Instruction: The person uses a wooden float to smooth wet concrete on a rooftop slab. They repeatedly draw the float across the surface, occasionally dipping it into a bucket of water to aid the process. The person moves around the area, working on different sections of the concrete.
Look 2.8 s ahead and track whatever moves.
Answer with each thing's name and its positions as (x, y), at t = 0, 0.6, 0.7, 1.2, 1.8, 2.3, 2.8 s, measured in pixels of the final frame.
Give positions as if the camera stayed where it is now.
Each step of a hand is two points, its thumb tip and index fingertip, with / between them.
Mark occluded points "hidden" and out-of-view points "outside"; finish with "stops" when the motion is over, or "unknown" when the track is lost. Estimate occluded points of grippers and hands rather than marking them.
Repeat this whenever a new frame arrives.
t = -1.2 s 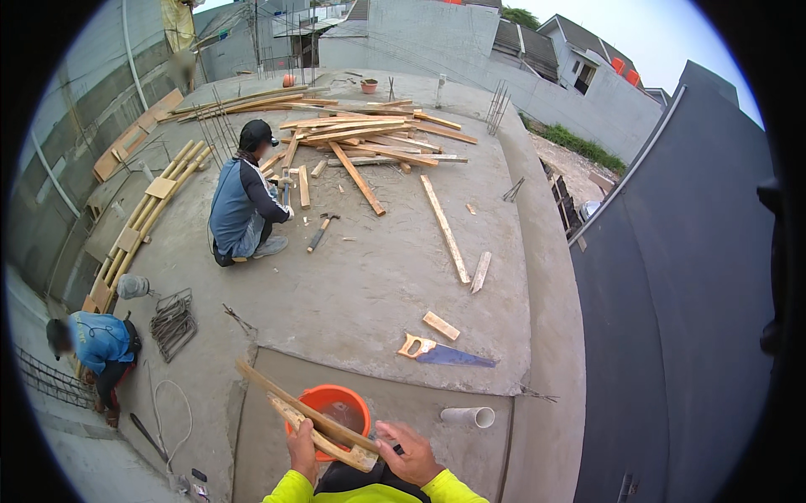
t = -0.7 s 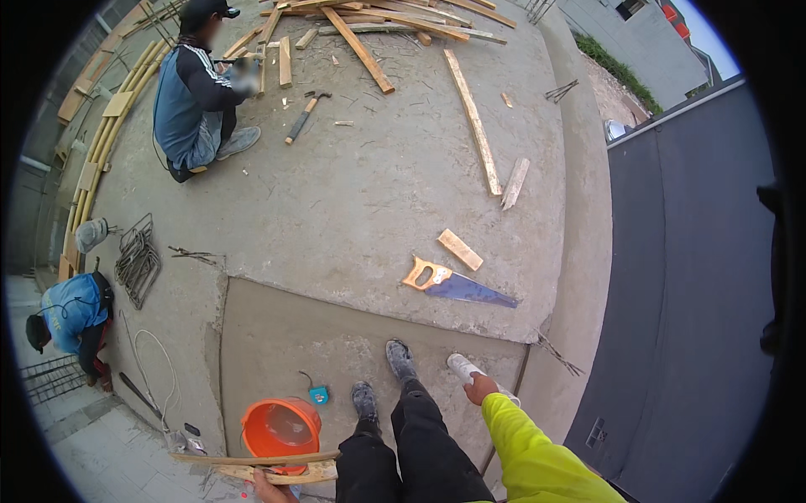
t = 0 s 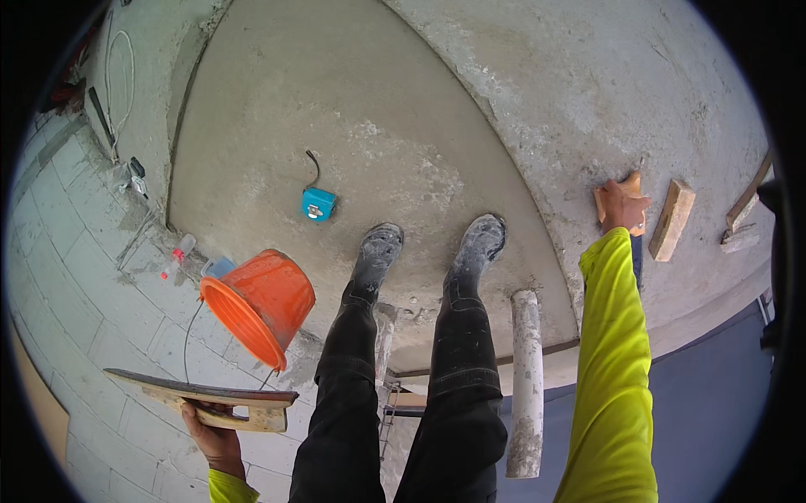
wooden float: (212, 400) (213, 401) (214, 402) (230, 400) (268, 340) (280, 312) (283, 304)
hand saw with wooden handle: (630, 233) (608, 315) (457, 221) (258, 200) stops
left hand: (181, 405)/(198, 404) (206, 402)/(219, 405) (211, 405)/(223, 408) (224, 412)/(238, 410) (285, 338)/(293, 337) (303, 311)/(304, 321) (339, 367)/(323, 367)
right hand: (609, 179)/(639, 190) outside/(619, 498) outside/(586, 435) (288, 172)/(289, 154) (626, 295)/(632, 269) (588, 358)/(595, 327) (586, 436)/(596, 407)

